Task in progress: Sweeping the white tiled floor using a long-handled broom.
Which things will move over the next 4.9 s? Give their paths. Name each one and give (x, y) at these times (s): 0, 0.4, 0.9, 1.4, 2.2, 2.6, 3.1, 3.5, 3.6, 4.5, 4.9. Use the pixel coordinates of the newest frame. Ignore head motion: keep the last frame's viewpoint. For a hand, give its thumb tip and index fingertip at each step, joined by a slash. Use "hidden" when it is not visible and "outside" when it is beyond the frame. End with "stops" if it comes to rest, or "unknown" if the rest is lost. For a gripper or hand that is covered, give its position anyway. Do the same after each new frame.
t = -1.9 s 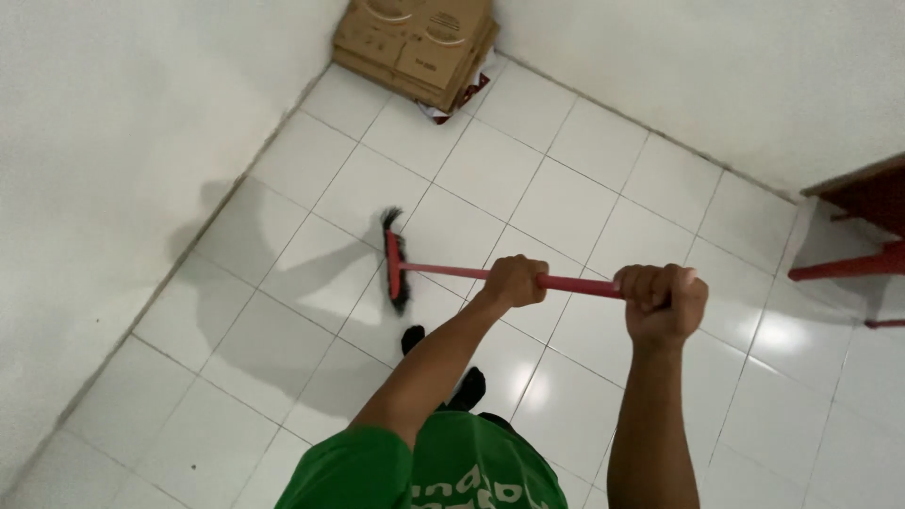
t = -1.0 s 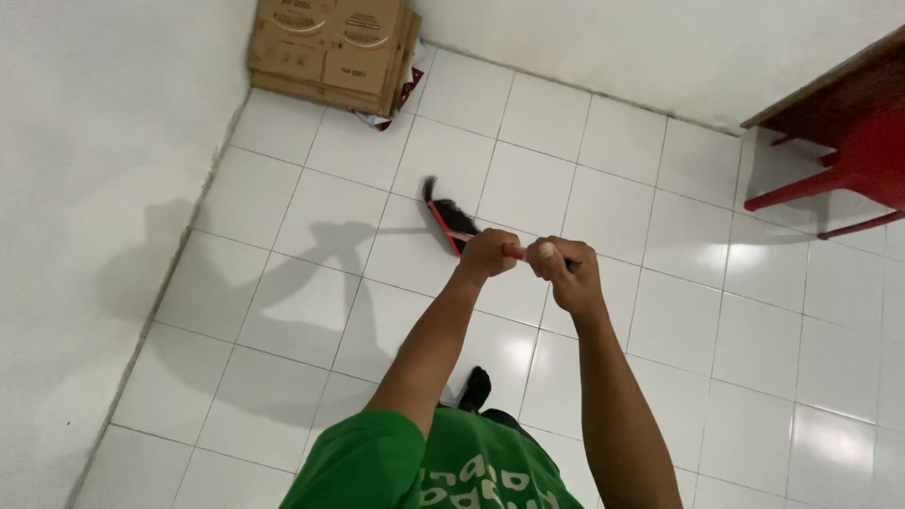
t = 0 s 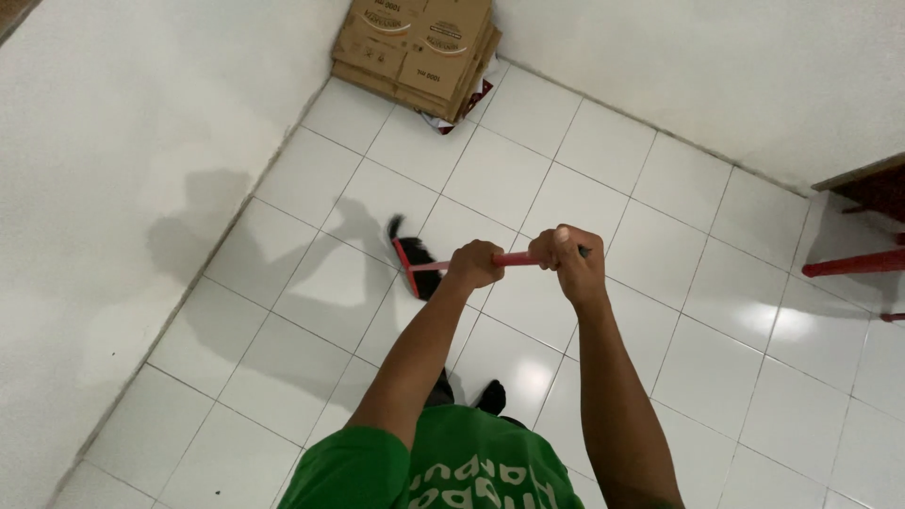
red long-handled broom with black bristles: (472, 262) (468, 267) (459, 275) (485, 230) (358, 258) (395, 242) (521, 163) (520, 156) (510, 153) (487, 153) (499, 107)
left hand: (495, 266)/(494, 272) (491, 275)/(495, 276) (485, 283)/(491, 283) (522, 243)/(529, 240) (399, 259)/(407, 254) (436, 243)/(442, 244) (557, 181)/(560, 186) (535, 183)/(541, 183) (528, 178)/(530, 178) (516, 172)/(521, 166) (527, 130)/(532, 126)
right hand: (563, 224)/(557, 261) (578, 231)/(567, 268) (608, 241)/(595, 275) (559, 249)/(557, 282) (427, 196)/(434, 235) (512, 183)/(513, 219) (635, 135)/(627, 177) (588, 121)/(588, 159) (589, 104)/(589, 146) (628, 77)/(629, 120) (555, 80)/(567, 112)

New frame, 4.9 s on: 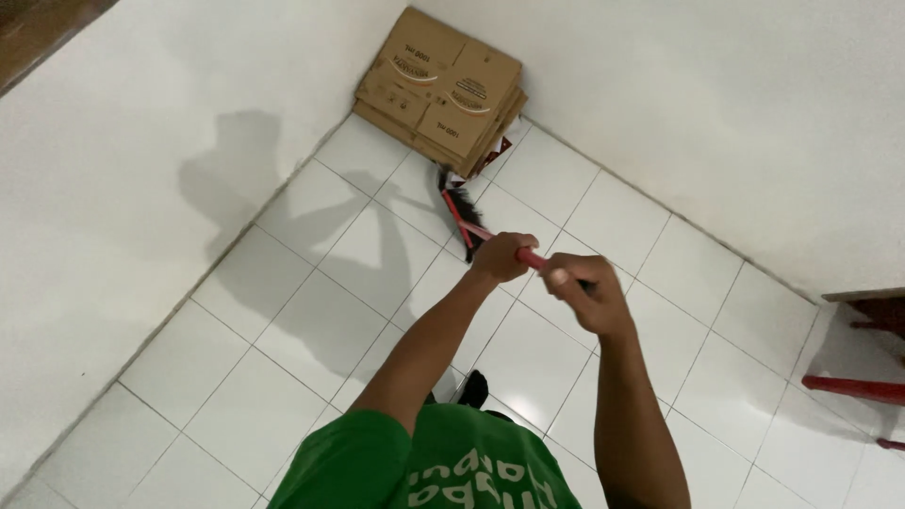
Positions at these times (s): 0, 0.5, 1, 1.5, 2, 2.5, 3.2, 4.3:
red long-handled broom with black bristles: (499, 243) (418, 255) (366, 283) (436, 227) (387, 224) (304, 251) (335, 253) (426, 162)
left hand: (529, 252)/(535, 247) (448, 255)/(455, 257) (401, 279)/(404, 280) (480, 232)/(485, 225) (428, 236)/(432, 236) (350, 247)/(357, 249) (373, 251)/(381, 253) (456, 184)/(459, 177)
right hand: (554, 268)/(564, 296) (476, 221)/(486, 257) (451, 224)/(460, 257) (544, 197)/(537, 241) (418, 203)/(427, 234) (313, 193)/(340, 222) (392, 175)/(406, 208) (459, 128)/(471, 163)

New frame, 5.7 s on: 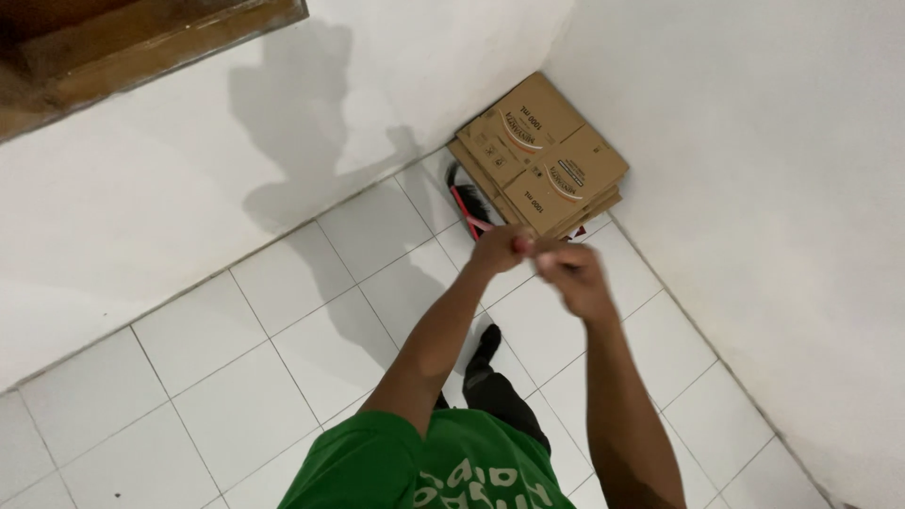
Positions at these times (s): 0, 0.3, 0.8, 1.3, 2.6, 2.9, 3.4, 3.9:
red long-handled broom with black bristles: (499, 236) (456, 252) (365, 301) (443, 240) (436, 219) (460, 177) (459, 129) (380, 168)
left hand: (528, 251)/(531, 236) (483, 253)/(487, 252) (397, 291)/(398, 294) (479, 230)/(481, 227) (443, 208)/(447, 199) (485, 169)/(481, 154) (487, 134)/(480, 132) (409, 164)/(412, 162)
right hand: (542, 259)/(543, 275) (488, 253)/(497, 274) (448, 230)/(452, 262) (591, 142)/(582, 182) (529, 134)/(530, 162) (597, 58)/(594, 97) (497, 107)/(504, 120) (417, 90)/(436, 122)

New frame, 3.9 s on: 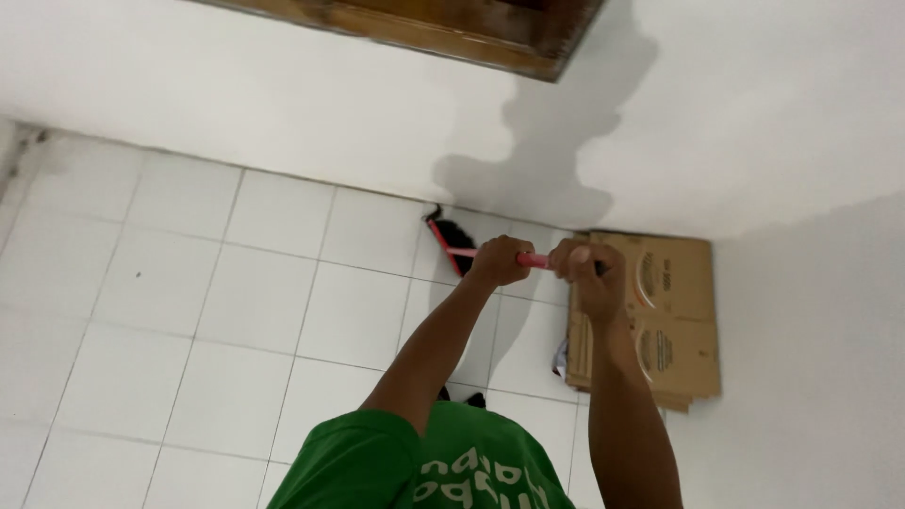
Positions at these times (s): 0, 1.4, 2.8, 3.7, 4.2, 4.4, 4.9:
red long-handled broom with black bristles: (496, 256) (454, 197) (222, 264) (284, 363) (294, 326) (293, 308) (211, 218)
left hand: (525, 260)/(528, 260) (489, 197)/(482, 158) (272, 238)/(272, 226) (294, 321)/(294, 327) (304, 291)/(308, 296) (299, 284)/(288, 282) (233, 197)/(217, 195)
right hand: (578, 248)/(572, 278) (593, 162)/(585, 191) (216, 179)/(242, 200) (200, 322)/(225, 308) (226, 262)/(255, 247) (226, 241)/(255, 225) (187, 178)/(205, 170)

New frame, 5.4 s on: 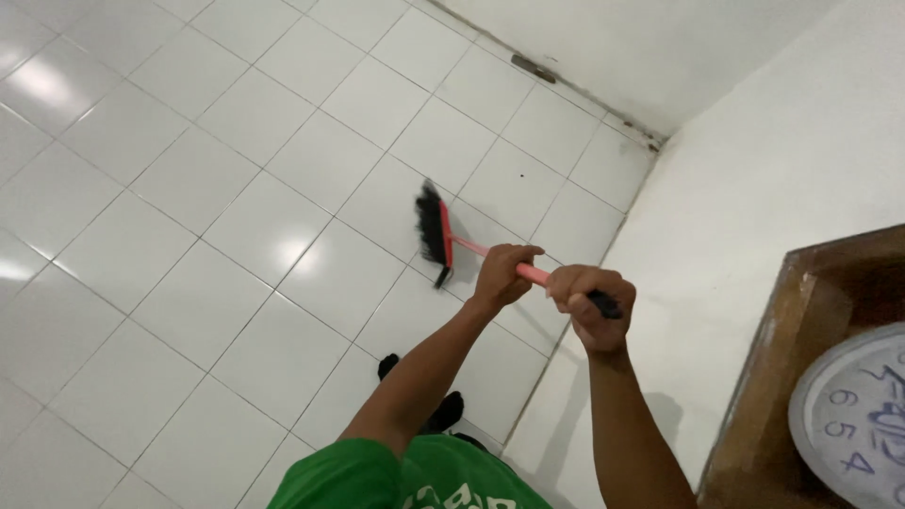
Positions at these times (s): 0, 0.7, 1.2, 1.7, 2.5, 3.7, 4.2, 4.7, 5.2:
red long-handled broom with black bristles: (499, 257) (340, 232) (327, 209) (352, 199) (501, 189) (431, 172) (423, 156) (469, 136) (403, 100)
left hand: (536, 275)/(541, 255) (362, 206)/(367, 207) (356, 196)/(358, 189) (373, 200)/(379, 203) (519, 194)/(512, 175) (446, 176)/(449, 174) (445, 171)/(451, 175) (475, 150)/(485, 149) (437, 114)/(434, 120)
right hand: (568, 297)/(570, 307) (284, 183)/(322, 204) (259, 148)/(298, 166) (297, 143)/(331, 161) (557, 131)/(571, 156) (466, 127)/(477, 147) (452, 104)/(470, 124) (399, 133)/(427, 139) (400, 27)/(419, 57)

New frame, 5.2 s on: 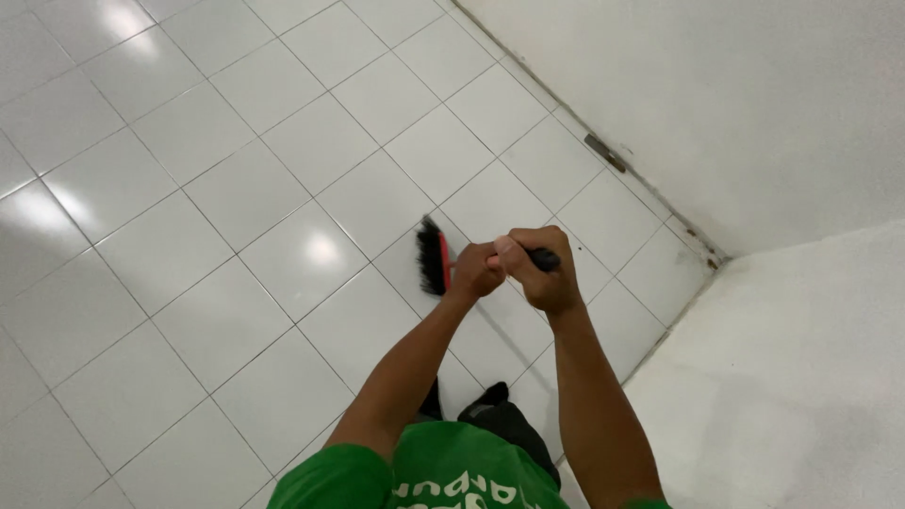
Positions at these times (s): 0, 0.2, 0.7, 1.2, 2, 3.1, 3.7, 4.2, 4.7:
red long-handled broom with black bristles: (477, 264) (454, 252) (491, 238) (597, 213) (560, 196) (613, 175) (480, 117) (538, 127) (581, 127)
left hand: (505, 257)/(501, 261) (483, 249)/(486, 248) (502, 243)/(505, 243) (583, 206)/(589, 213) (565, 200)/(569, 195) (621, 188)/(617, 187) (495, 140)/(498, 137) (553, 156)/(553, 158) (590, 163)/(590, 165)
right hand: (499, 242)/(510, 272) (503, 232)/(519, 261) (537, 214)/(550, 240) (576, 198)/(603, 215) (637, 152)/(642, 180) (632, 135)/(651, 156) (533, 88)/(537, 111) (583, 89)/(586, 116) (568, 77)/(571, 96)

